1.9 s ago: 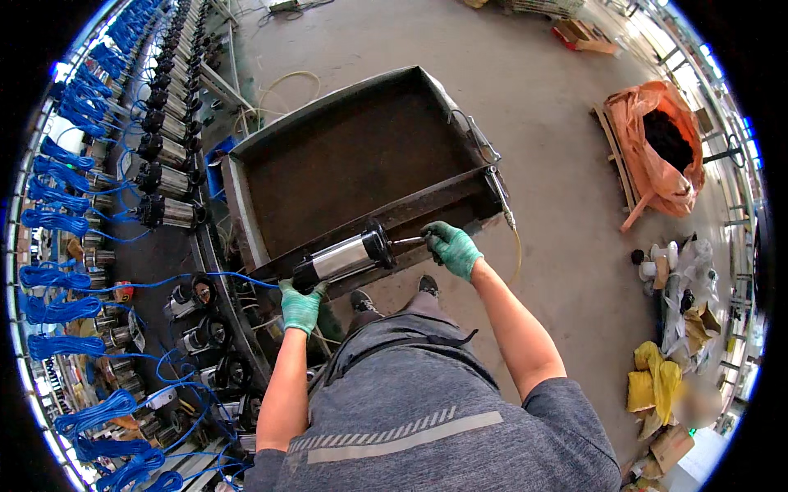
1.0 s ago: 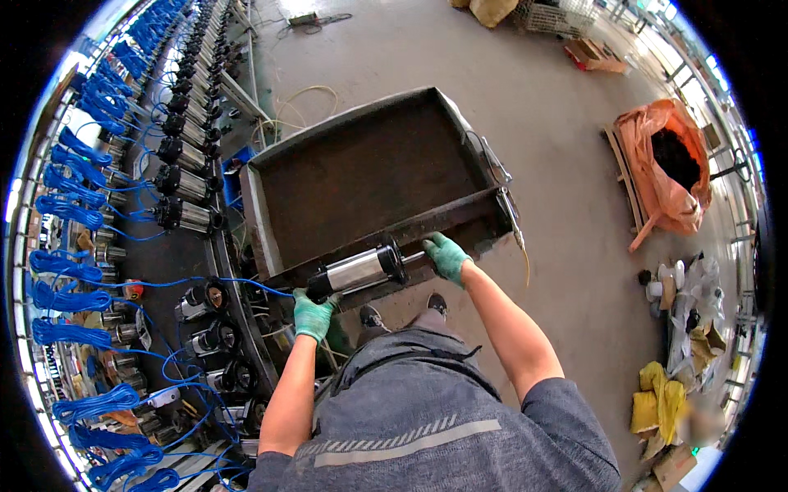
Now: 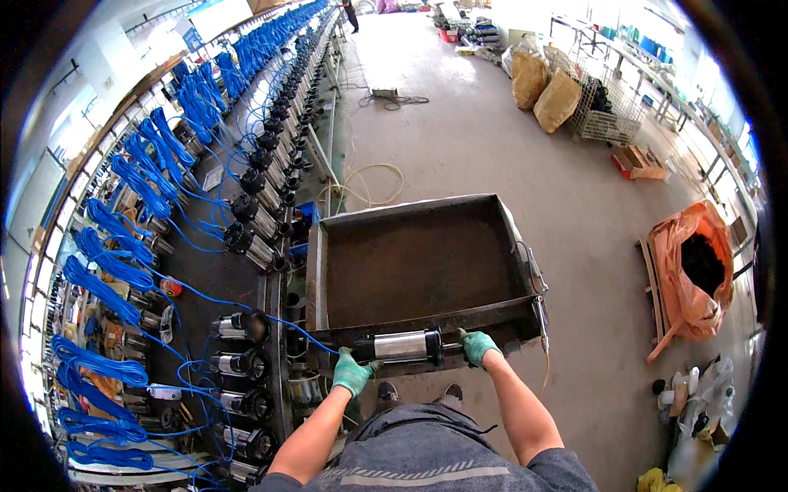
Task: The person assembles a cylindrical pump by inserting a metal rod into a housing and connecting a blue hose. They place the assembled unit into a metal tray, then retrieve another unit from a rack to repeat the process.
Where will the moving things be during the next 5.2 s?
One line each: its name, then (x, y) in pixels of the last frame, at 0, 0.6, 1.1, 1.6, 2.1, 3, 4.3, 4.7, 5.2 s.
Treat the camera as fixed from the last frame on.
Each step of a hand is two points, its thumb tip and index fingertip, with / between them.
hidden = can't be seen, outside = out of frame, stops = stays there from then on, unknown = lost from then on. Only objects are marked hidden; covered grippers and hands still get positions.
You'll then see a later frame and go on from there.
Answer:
metal air tool with yellow hose: (540, 322) (540, 322) (540, 322) (540, 322) (540, 322) (540, 322) (488, 368) stops
right hand: (457, 339)/(462, 340) (464, 336)/(462, 348) (470, 348)/(461, 333) (456, 345)/(458, 342) (462, 348)/(458, 331) (455, 330)/(457, 349) (479, 333)/(474, 339) stops

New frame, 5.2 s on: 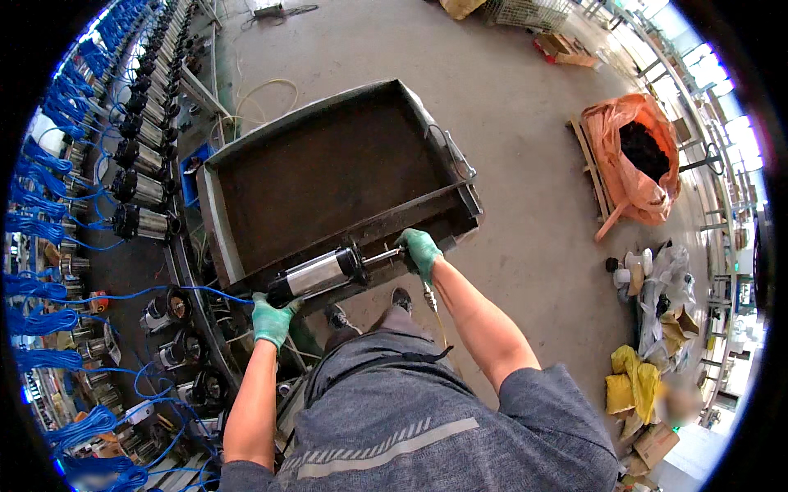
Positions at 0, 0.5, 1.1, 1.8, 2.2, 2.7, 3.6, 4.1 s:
steel cylindrical pump with black ends: (315, 276) (318, 275) (328, 272) stops
metal rod with T-handle: hidden hidden hidden (248, 293) (253, 289) (253, 300) (264, 300) (267, 298)
metal air tool with yellow hose: (424, 280) (472, 196) (468, 213) stops
left hand: (299, 302)/(271, 292) (299, 303)/(274, 292) (311, 298)/(280, 292) (237, 311)/(226, 295) (239, 305)/(243, 289) (243, 300)/(246, 300) (258, 301)/(261, 290) (264, 307)/(262, 288)
right hand: (401, 239)/(397, 244) (478, 198)/(481, 201) (397, 199)/(401, 192) (344, 241)/(349, 238) (347, 238)/(353, 234) stops

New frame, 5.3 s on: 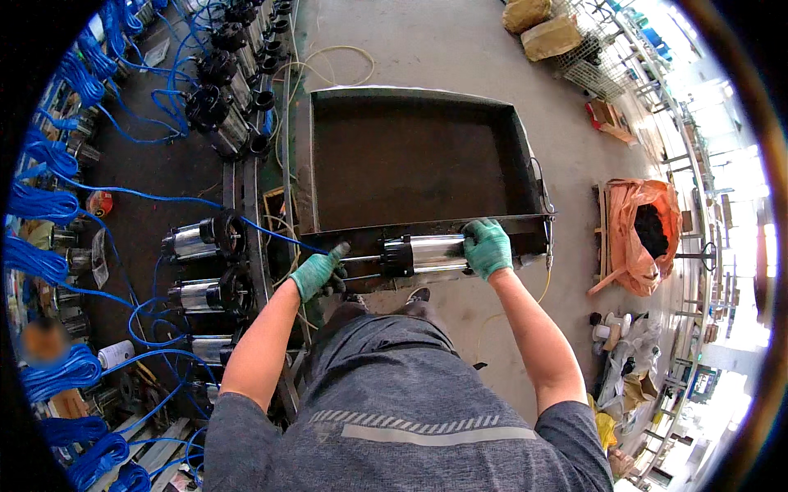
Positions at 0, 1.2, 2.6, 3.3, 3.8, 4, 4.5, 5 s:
metal air tool with yellow hose: (549, 242) (549, 242) (549, 242) (549, 242) (549, 242) (549, 242) (543, 241) (527, 234)
left hand: (350, 256)/(345, 271) (350, 278)/(346, 271) (339, 268)/(346, 254) (346, 270)/(343, 262) (346, 275)/(342, 259) (337, 271)/(328, 252) (314, 292)/(305, 282) (437, 277)/(419, 249)
right hand: (469, 237)/(467, 232) (466, 237)/(465, 233) (464, 239)/(464, 234) (464, 238)/(464, 234) (461, 238)/(463, 233) (456, 237)/(457, 229) (540, 253)/(547, 254) (509, 260)/(507, 255)

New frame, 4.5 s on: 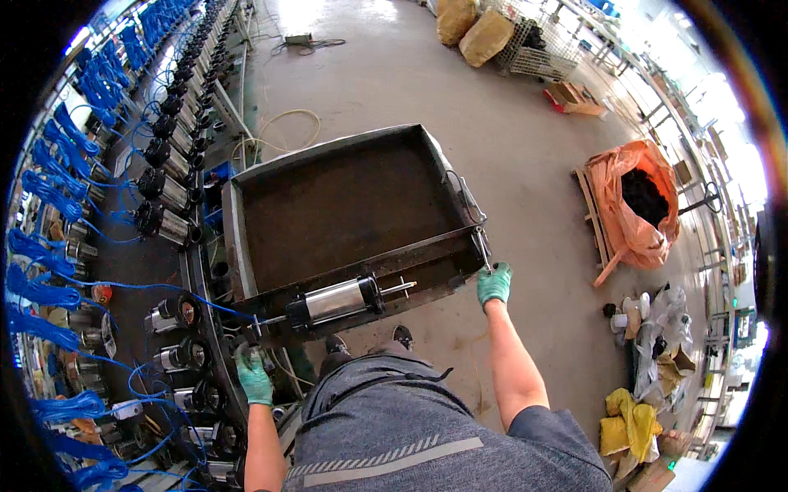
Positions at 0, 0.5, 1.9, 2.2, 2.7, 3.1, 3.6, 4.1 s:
metal air tool with yellow hose: (485, 253) (423, 259) (257, 354) (256, 354) (257, 354) (259, 355) (255, 347) (457, 277)
left hand: (254, 350)/(249, 343) (314, 326)/(295, 304) (252, 317)/(257, 327) (250, 319)/(259, 329) (253, 319)/(260, 329) (255, 321)/(260, 329) (236, 316)/(242, 316) (356, 295)/(348, 278)
right hand: (485, 268)/(495, 266) (411, 291)/(410, 286) (362, 278)/(358, 273) (363, 279)/(359, 274) (362, 279)/(357, 274) (360, 281)/(356, 275) (353, 291)/(348, 278) (459, 303)/(463, 297)

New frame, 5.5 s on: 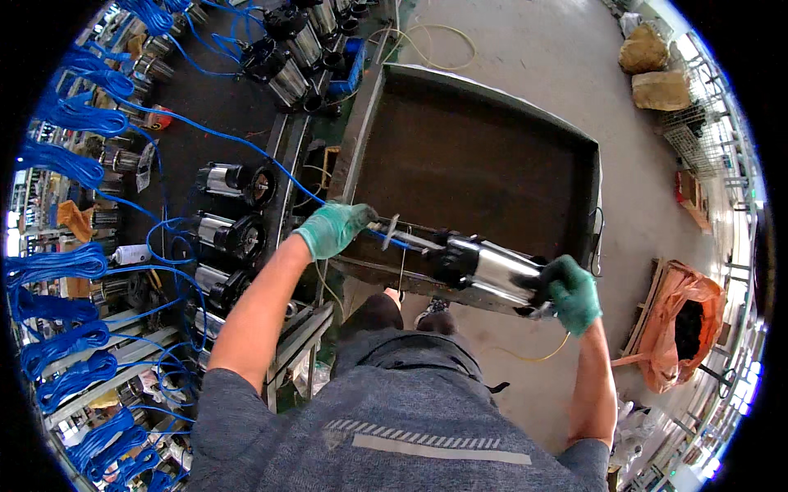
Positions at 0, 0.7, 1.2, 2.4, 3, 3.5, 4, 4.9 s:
steel cylindrical pump with black ends: (499, 272) (492, 204) (465, 195) (459, 192) stops
metal rod with T-handle: (405, 237) (431, 187) (405, 179) (398, 178) stops
blue pump cable: (310, 194) (327, 190) (317, 197) (310, 199) stops
left hand: (366, 223)/(369, 215) (375, 206)/(377, 201) (370, 185)/(360, 195) (362, 183)/(351, 190) stops
right hand: (554, 285)/(546, 276) (522, 206)/(527, 199) (492, 197)/(497, 184) (561, 235)/(563, 244) stops

